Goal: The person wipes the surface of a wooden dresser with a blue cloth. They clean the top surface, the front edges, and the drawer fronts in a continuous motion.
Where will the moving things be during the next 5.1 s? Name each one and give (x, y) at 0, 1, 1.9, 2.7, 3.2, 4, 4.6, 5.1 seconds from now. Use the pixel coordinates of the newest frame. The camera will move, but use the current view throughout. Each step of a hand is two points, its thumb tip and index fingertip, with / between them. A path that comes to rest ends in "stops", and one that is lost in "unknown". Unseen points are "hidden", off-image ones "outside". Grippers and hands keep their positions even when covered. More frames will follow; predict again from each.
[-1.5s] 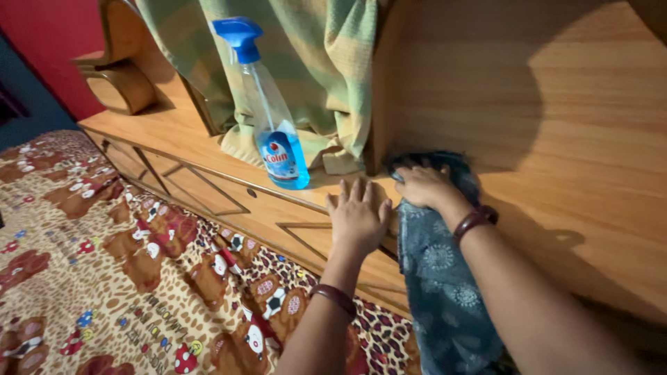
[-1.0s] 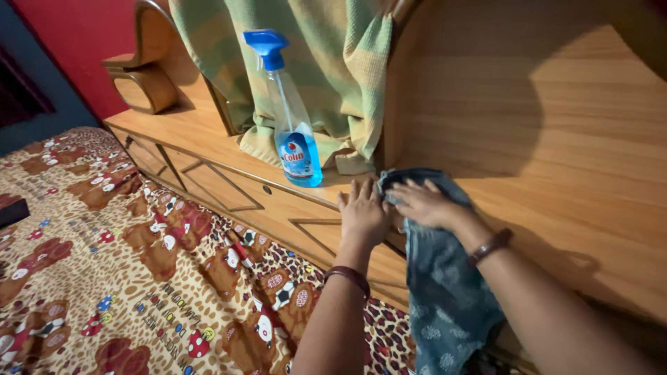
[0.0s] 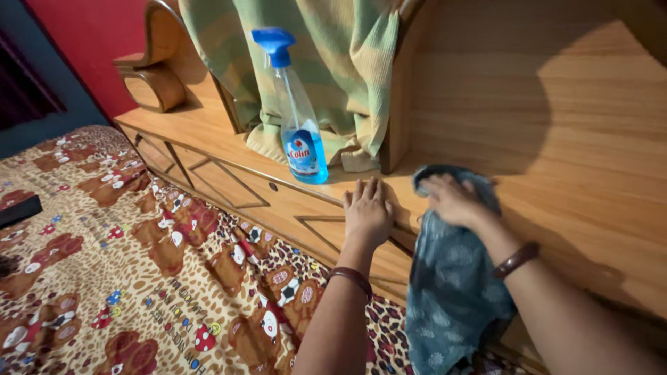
blue patterned cloth: (453, 271) (472, 276) (548, 306) (568, 313) (497, 289) (539, 287) (473, 294) (586, 347)
left hand: (388, 203)/(379, 181) (387, 202)/(377, 182) (388, 201)/(379, 180) (395, 206)/(385, 178) (426, 208)/(415, 182) (419, 206)/(405, 183) stops
right hand: (428, 199)/(421, 181) (458, 193)/(460, 178) (573, 221)/(585, 201) (604, 236)/(610, 216) (476, 203)/(485, 183) (579, 213)/(597, 198) (453, 211)/(454, 189) (610, 266)/(624, 238)

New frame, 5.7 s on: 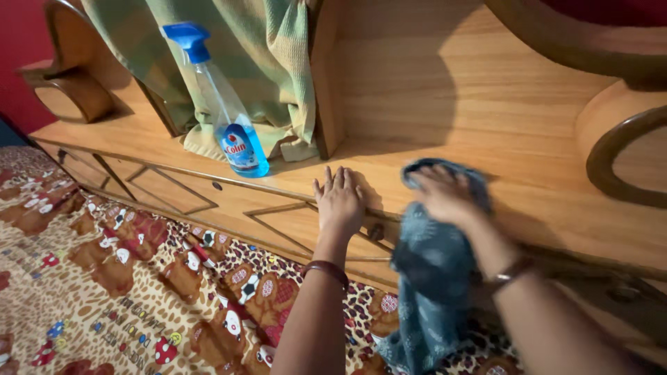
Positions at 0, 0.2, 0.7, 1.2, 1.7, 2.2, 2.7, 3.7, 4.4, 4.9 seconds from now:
blue patterned cloth: (436, 266) (502, 268) (410, 248) (390, 240) (374, 242) (371, 234) (473, 248) (655, 257) outside outside
left hand: (357, 188)/(344, 168) (358, 189)/(345, 170) (333, 176)/(319, 161) (331, 177)/(321, 162) (333, 175)/(321, 163) (328, 178)/(318, 164) (325, 184)/(313, 169) (509, 259)/(488, 201) (566, 78)/(577, 26) (544, 27)/outside
right hand: (418, 193)/(413, 175) (494, 191)/(492, 171) (367, 176)/(369, 156) (341, 170)/(340, 154) (338, 170)/(343, 156) (357, 159)/(367, 143) (491, 182)/(508, 167) outside (663, 28)/(662, 32) outside

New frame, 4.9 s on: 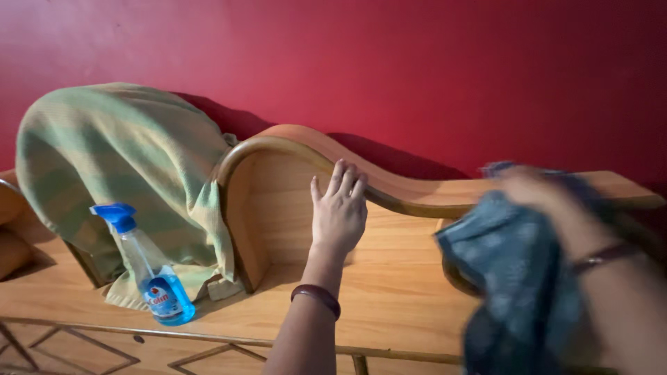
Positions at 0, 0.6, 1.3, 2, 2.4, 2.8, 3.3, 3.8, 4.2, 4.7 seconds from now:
blue patterned cloth: (516, 266) (461, 272) (514, 244) (574, 275) (494, 288) (572, 325) (586, 326) (609, 356) (610, 351) (630, 352)
left hand: (361, 199)/(361, 175) (367, 200)/(364, 176) (368, 201)/(362, 175) (367, 203)/(361, 175) (366, 204)/(363, 177) (367, 203)/(362, 176) (364, 203)/(360, 176) (519, 216)/(511, 194) (512, 227)/(508, 199) (509, 229)/(507, 196)
right hand: (498, 177)/(503, 181) (414, 191)/(418, 188) (431, 185)/(439, 199) (495, 206)/(503, 198) (464, 174)/(472, 176) (563, 207)/(580, 197) (537, 191)/(550, 194) (631, 236)/(633, 224) (614, 221)/(602, 220) (645, 208)/(620, 215)

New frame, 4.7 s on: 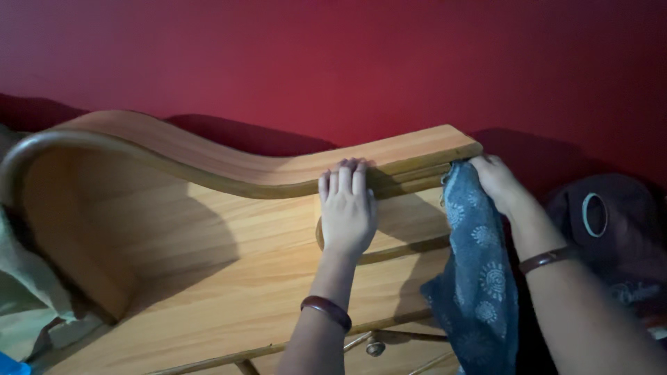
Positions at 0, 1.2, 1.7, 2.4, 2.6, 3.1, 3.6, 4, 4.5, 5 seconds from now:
blue patterned cloth: (477, 271) (483, 320) (491, 225) (507, 354) (469, 216) (528, 348) (357, 346) (353, 320) (363, 338) (290, 248)
left hand: (369, 194)/(361, 162) (296, 286)/(287, 268) (294, 288)/(287, 271) (293, 288)/(290, 278) (293, 288)/(292, 279) (291, 289)/(290, 279) (285, 290)/(285, 282) (280, 291)/(282, 283) (280, 295)/(281, 286) (160, 306)/(151, 287)
right hand: (470, 151)/(457, 160) (413, 268)/(370, 270) (492, 218)/(492, 200) (437, 228)/(423, 222) (467, 215)/(469, 214) (459, 194)/(462, 178) (292, 245)/(290, 231) (307, 209)/(315, 206) (301, 274)/(305, 271) (224, 131)/(237, 136)

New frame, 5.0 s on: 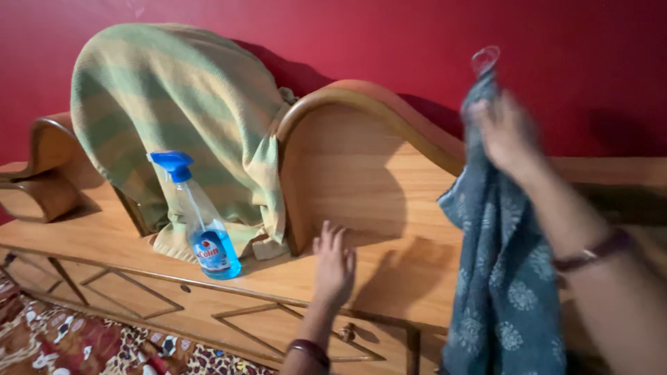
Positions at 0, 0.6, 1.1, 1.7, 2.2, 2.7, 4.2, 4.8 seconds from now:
blue patterned cloth: (498, 245) (378, 227) (356, 236) (356, 236) (397, 248) (511, 265) (484, 323) (425, 297)
left hand: (350, 250)/(344, 231) (329, 264)/(318, 249) (324, 264)/(317, 249) (322, 263)/(313, 248) (360, 255)/(355, 233) (481, 284)/(478, 252) (311, 277)/(304, 261) (312, 280)/(300, 251)
right hand: (475, 109)/(475, 117) (309, 86)/(328, 94) (311, 125)/(301, 99) (331, 119)/(310, 95) (432, 165)/(431, 137) (576, 216)/(593, 185) (370, 255)/(381, 243) (315, 256)/(306, 252)

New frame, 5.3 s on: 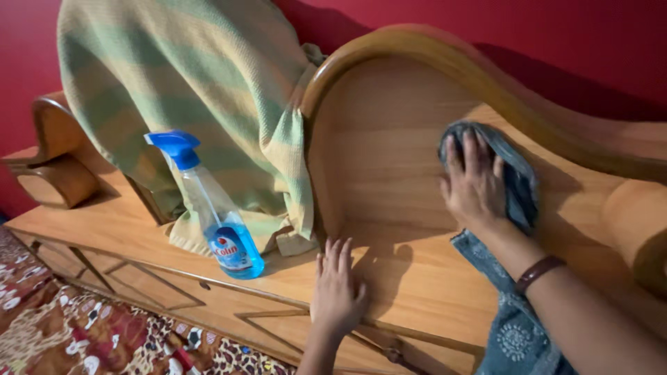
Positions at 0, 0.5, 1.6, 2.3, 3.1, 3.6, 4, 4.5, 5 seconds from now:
blue patterned cloth: (511, 266) (483, 297) (433, 253) (433, 264) (429, 268) (426, 271) (442, 247) (396, 236) (386, 256)
right hand: (438, 177)/(448, 136) (414, 226)/(407, 218) (365, 168)/(351, 140) (377, 175)/(361, 140) (384, 174)/(365, 134) (372, 172)/(360, 134) (419, 146)/(439, 108) (355, 139)/(344, 102) (336, 155)/(336, 108)

